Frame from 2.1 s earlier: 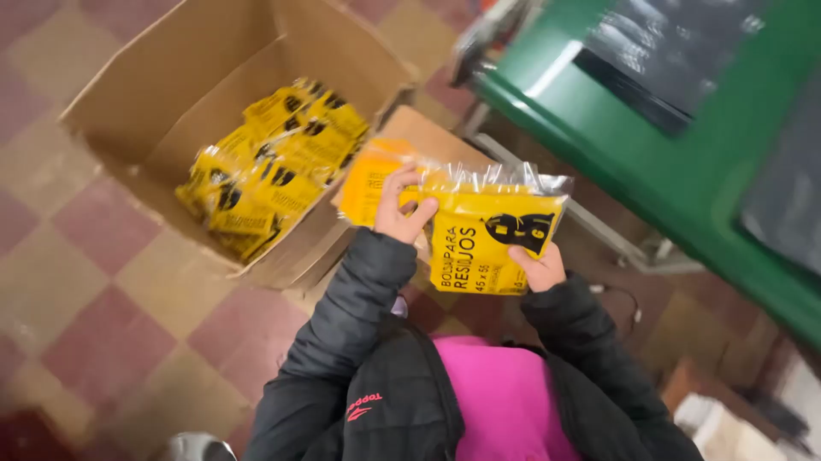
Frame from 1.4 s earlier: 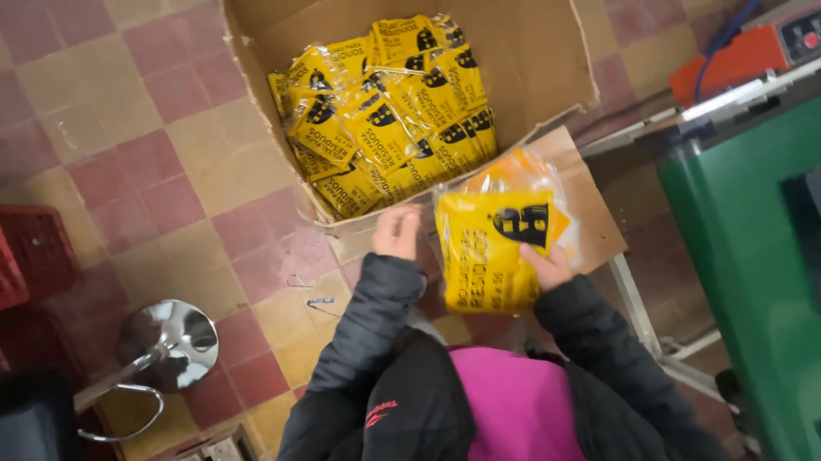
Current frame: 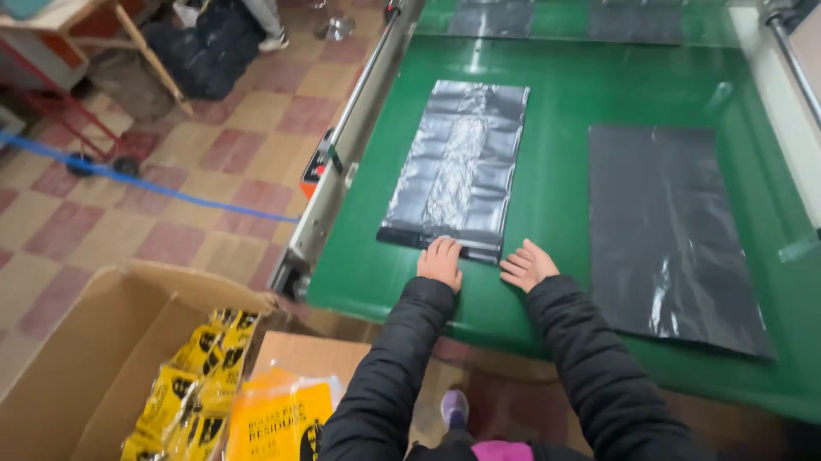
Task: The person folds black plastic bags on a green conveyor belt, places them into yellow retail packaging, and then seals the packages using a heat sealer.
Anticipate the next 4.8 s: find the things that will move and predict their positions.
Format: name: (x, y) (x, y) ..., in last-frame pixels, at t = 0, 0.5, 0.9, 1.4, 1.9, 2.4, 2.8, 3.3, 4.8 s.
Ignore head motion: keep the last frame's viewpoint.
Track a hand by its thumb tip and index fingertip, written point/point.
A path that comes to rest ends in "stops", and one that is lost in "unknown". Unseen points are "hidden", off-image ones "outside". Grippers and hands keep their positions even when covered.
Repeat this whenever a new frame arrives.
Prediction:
glossy black plastic bags: (458, 169) (455, 165) (489, 212) (488, 204) (486, 202) (486, 214) (477, 221) (502, 245) (468, 241)
dark grey plastic bags: (670, 233) (670, 233) (670, 233) (670, 233) (670, 233) (670, 233) (670, 233) (670, 233) (633, 253)
left hand: (457, 269)/(459, 244) (450, 248)/(450, 235) (430, 267)/(428, 257) (437, 197)/(432, 194) (434, 195)/(425, 198) (456, 190)/(449, 182) (465, 233)/(451, 195) (469, 280)/(477, 280) (602, 317)/(606, 308)
right hand: (527, 238)/(517, 246) (492, 219)/(492, 237) (559, 281)/(568, 301) (525, 154)/(537, 131) (524, 141)/(527, 134) (493, 216)/(500, 189) (489, 214)/(503, 185) (483, 301)/(470, 275) (757, 330)/(745, 321)

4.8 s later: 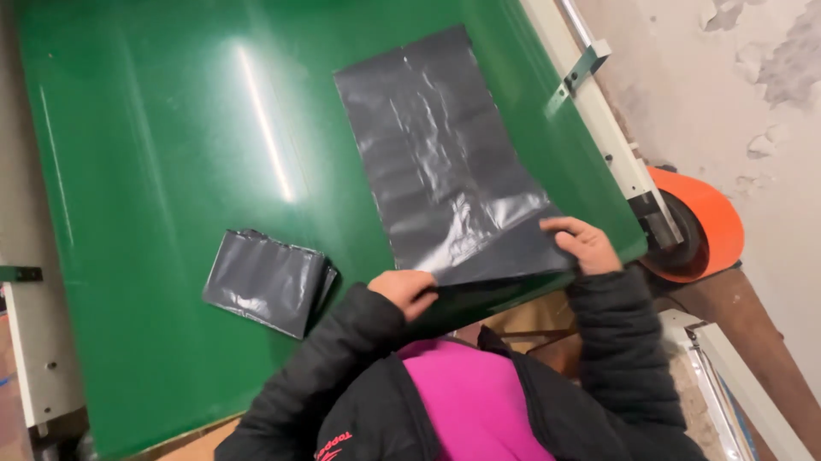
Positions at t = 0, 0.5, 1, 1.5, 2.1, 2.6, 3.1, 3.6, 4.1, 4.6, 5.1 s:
dark grey plastic bags: (443, 173) (431, 167) (446, 173) (454, 207) (462, 214) (477, 228) (499, 215) (468, 176) (455, 182) (443, 188) (495, 290)
yellow printed retail pouch: hidden hidden outside outside outside outside outside outside outside outside (383, 220)
left hand: (430, 293)/(429, 281) (395, 180)/(385, 176) (377, 179)/(368, 171) (355, 182)/(351, 176) (456, 272)/(447, 267) (440, 195)/(437, 203) (462, 206)/(450, 196) (268, 423)/(262, 413) outside outside (411, 259)/(398, 248)
right hand: (558, 235)/(547, 225) (458, 110)/(491, 81) (450, 78)/(453, 67) (520, 208)/(502, 195) (456, 286)/(440, 263) (522, 241)/(510, 229) (479, 213)/(487, 167) (434, 209)/(448, 200) unknown

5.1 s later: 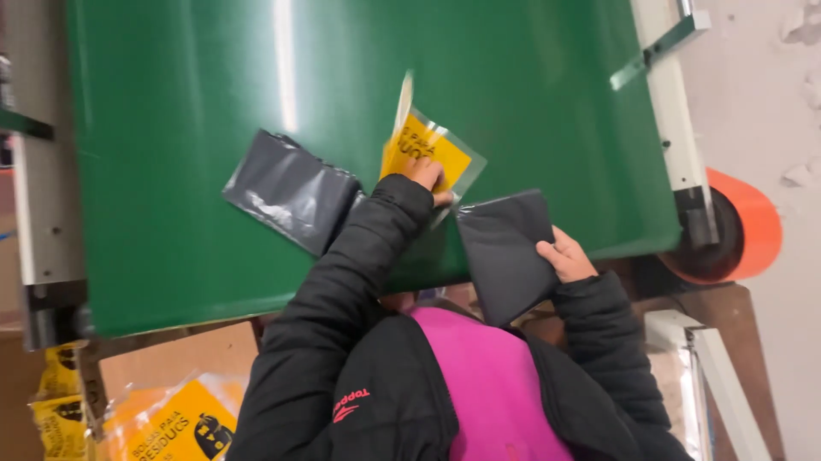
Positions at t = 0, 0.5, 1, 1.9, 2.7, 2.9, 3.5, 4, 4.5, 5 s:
glossy black plastic bags: (293, 192) (293, 192) (293, 192) (293, 192) (293, 192) (293, 192) (312, 196) (343, 191) (371, 171) (381, 176)
dark grey plastic bags: (508, 254) (511, 236) (463, 245) (448, 250) (459, 260) (469, 228) hidden hidden hidden hidden
yellow printed retail pouch: (430, 151) (423, 143) (400, 138) (427, 159) (444, 176) (437, 157) (487, 162) (477, 171) stops
left hand: (448, 197)/(438, 183) (450, 189)/(444, 183) (460, 187)/(453, 179) (401, 230)/(399, 225) (414, 256)/(407, 252) (415, 214)/(405, 214) (276, 160)/(255, 151) (287, 174)/(277, 151) (210, 387)/(206, 382) (209, 418)/(214, 415)
right hand: (540, 246)/(533, 222) (540, 230)/(533, 212) (481, 231)/(476, 213) (487, 202)/(491, 211) (505, 232)/(506, 234) (509, 184)/(509, 190) (581, 141)/(574, 165) (375, 189)/(377, 161) (365, 188)/(373, 170) (376, 196)/(382, 187)

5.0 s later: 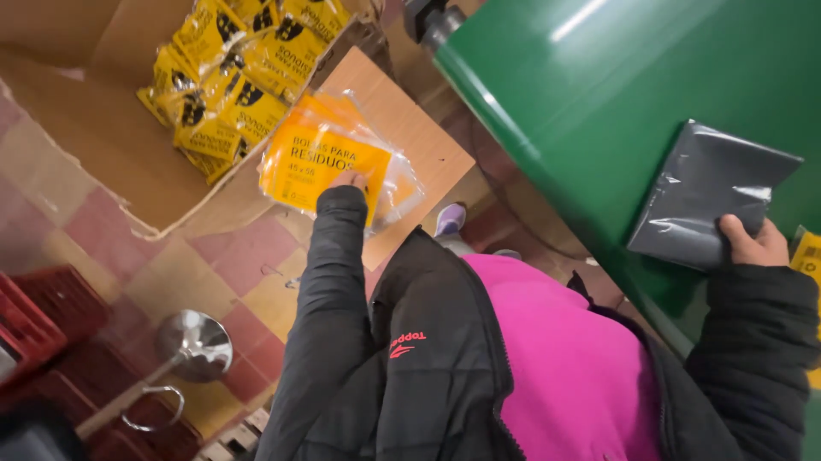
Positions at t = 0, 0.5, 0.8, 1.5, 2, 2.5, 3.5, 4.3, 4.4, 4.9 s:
glossy black plastic bags: (712, 196) (662, 255) (647, 290) (632, 256) (575, 223) (588, 197) hidden hidden hidden hidden
yellow printed retail pouch: (331, 170) (414, 45) (741, 118) (710, 112) (745, 109) (724, 105) outside outside (817, 327) outside
left hand: (363, 176)/(363, 177) (475, 95)/(474, 89) (692, 202)/(704, 182) (686, 175)/(684, 168) (699, 185)/(702, 180) (619, 138)/(618, 128) (805, 325)/(814, 322) (819, 372)/outside (811, 371)/outside outside
right hand: (726, 218)/(728, 214) (715, 279)/(717, 264) (718, 325)/(723, 303) (717, 297)/(724, 277) (659, 230)/(668, 215) (719, 183)/(711, 183) outside (785, 357)/(789, 358) (785, 361)/(784, 361) outside

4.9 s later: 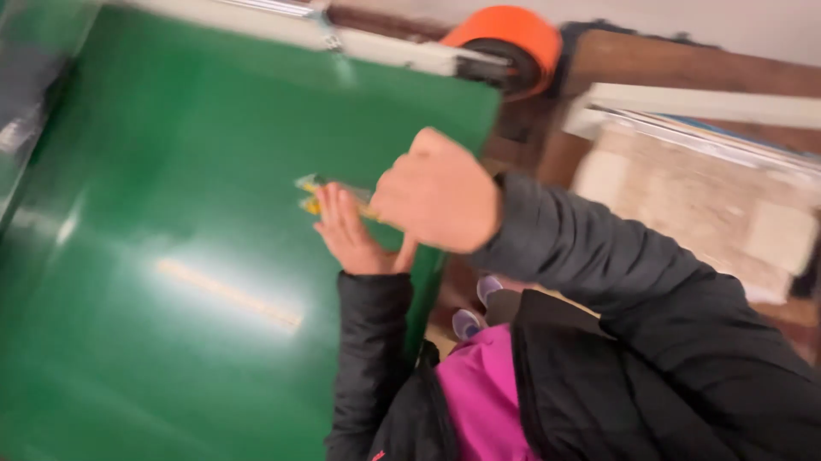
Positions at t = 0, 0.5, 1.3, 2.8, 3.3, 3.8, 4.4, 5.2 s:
yellow printed retail pouch: hidden hidden (737, 218) (752, 199) stops
yellow printed retail pouch: (336, 201) (631, 243) (662, 182) (654, 167) stops
white heat sealer arm: (706, 105) (706, 105) (706, 105) (654, 135) (648, 134) (655, 135) (660, 131) (670, 127)
left hand: (413, 224)/(339, 190) (616, 229)/(620, 205) (645, 140)/(627, 150) (687, 193)/(673, 154) (687, 199)/(672, 161) stops
right hand: (390, 217)/(391, 210) (792, 203)/(798, 185) (792, 198)/(788, 195) (767, 126)/(784, 124) (763, 134)/(780, 133) stops

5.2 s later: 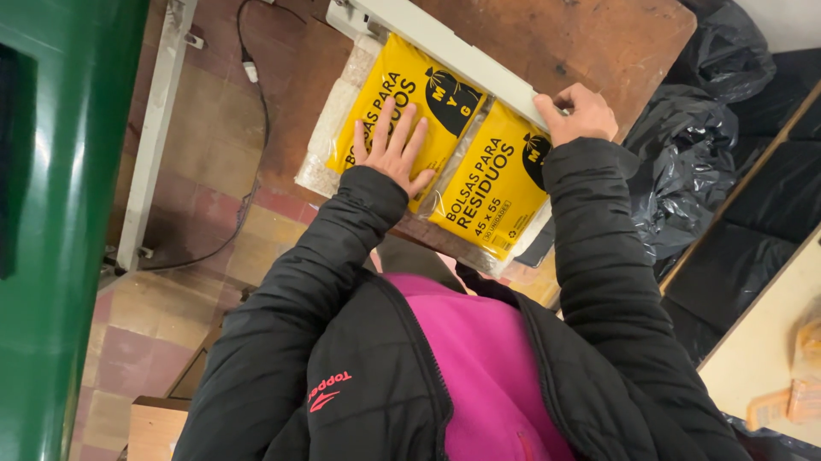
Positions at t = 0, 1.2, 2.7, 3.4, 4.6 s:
yellow printed retail pouch: (494, 183) (494, 183) (465, 226) outside hidden
yellow printed retail pouch: (404, 118) (417, 128) (328, 205) outside hidden
white heat sealer arm: (455, 51) (450, 55) (503, 104) hidden hidden
left hand: (430, 175)/(421, 120) (407, 154)/(383, 100) (312, 228)/(292, 216) outside outside
right hand: (539, 99)/(560, 104) (536, 103)/(557, 106) (488, 218)/(481, 184) outside/(167, 438) outside

